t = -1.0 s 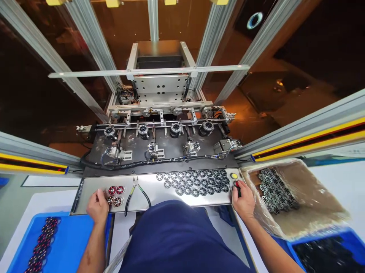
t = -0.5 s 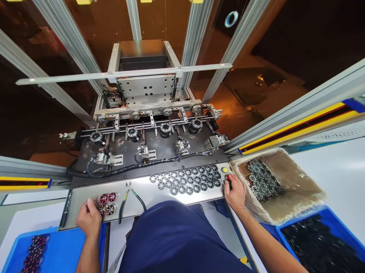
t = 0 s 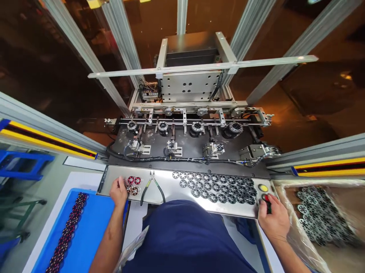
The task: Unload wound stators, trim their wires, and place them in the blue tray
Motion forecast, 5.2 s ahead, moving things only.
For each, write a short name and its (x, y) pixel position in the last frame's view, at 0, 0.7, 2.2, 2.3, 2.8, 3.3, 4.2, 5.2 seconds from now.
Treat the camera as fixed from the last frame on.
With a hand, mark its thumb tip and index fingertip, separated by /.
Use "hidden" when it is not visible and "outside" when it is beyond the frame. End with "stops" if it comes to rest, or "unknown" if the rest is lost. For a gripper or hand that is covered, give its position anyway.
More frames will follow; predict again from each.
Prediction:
right hand: (261, 200)/(262, 194) (260, 200)/(262, 190) (238, 177)/(238, 169) (217, 163)/(215, 155) (132, 130)/(134, 132) (135, 124)/(138, 121) (149, 120)/(154, 125) unknown

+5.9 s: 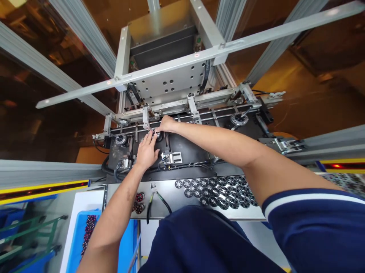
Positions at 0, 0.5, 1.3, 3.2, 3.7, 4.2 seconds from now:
left hand: (157, 148)/(157, 132) (163, 142)/(161, 131) (196, 141)/(198, 126) (225, 135)/(242, 120) stops
right hand: (154, 130)/(158, 128) (201, 128)/(204, 127) unknown

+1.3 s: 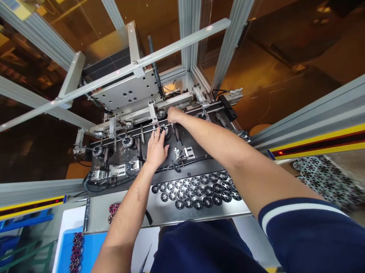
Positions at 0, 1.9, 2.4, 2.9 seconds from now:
left hand: (166, 144)/(166, 129) (192, 135)/(205, 119) stops

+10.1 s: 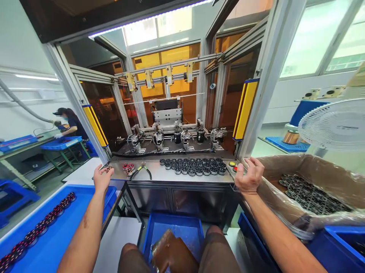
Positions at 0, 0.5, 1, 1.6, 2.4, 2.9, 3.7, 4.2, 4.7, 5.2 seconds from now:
copper-wound stator: (106, 169) (151, 215) (158, 225) (158, 218) (162, 224) (162, 227) (162, 232) (164, 233) (161, 231) (161, 231)
left hand: (114, 166)/(104, 161) (158, 220)/(144, 199) (165, 230)/(152, 206) (165, 228)/(153, 201) (166, 237)/(154, 205) (164, 237)/(161, 214) (169, 238)/(161, 216) (170, 241)/(163, 219) stops
right hand: (239, 165)/(242, 159) (170, 206)/(170, 205) (177, 256)/(179, 255) (167, 240)/(168, 243) (173, 234)/(177, 225) (169, 218)/(176, 228) (170, 216)/(173, 228) (169, 216)/(172, 225) (168, 224)/(171, 231) (170, 227)/(169, 226)

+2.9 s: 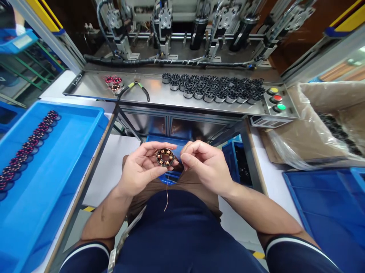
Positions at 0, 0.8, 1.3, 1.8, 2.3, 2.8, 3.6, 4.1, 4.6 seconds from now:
copper-wound stator: (165, 158) (165, 161) (167, 162) (164, 161) (163, 162) (165, 163) (171, 165) (172, 166) (170, 160)
left hand: (168, 169)/(166, 145) (173, 167)/(165, 148) (174, 169)/(168, 151) (175, 168)/(166, 149) (174, 171)/(171, 150) (173, 169)/(168, 148) (179, 180)/(180, 157) (187, 178)/(173, 155) (164, 171)/(174, 155)
right hand: (178, 152)/(186, 161) (179, 149)/(180, 160) (177, 148)/(180, 157) (176, 159)/(179, 164) (178, 162)/(178, 161) (177, 168)/(176, 174) (181, 176)/(179, 175) (186, 166)/(183, 172) (181, 157)/(180, 164)

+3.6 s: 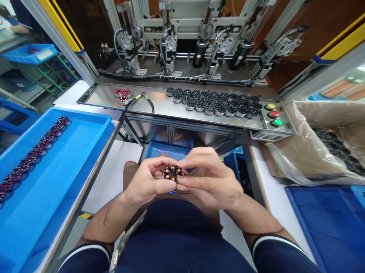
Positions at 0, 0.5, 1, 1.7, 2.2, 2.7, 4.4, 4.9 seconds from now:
copper-wound stator: (172, 174) (173, 174) (171, 168) (174, 174) (173, 172) (174, 172) (171, 186) (161, 185)
left hand: (179, 187)/(180, 166) (186, 186)/(174, 165) (165, 179)/(175, 164) (162, 182)/(169, 164) (179, 185)/(167, 163) (177, 181)/(172, 163) (160, 164)/(182, 189) (143, 158)/(173, 172)
right hand: (180, 184)/(178, 183) (185, 175)/(182, 180) (182, 167)/(180, 173) (184, 171)/(183, 176) (183, 165)/(184, 177) (181, 164)/(181, 173) (180, 181)/(175, 187) (161, 172)/(156, 183)

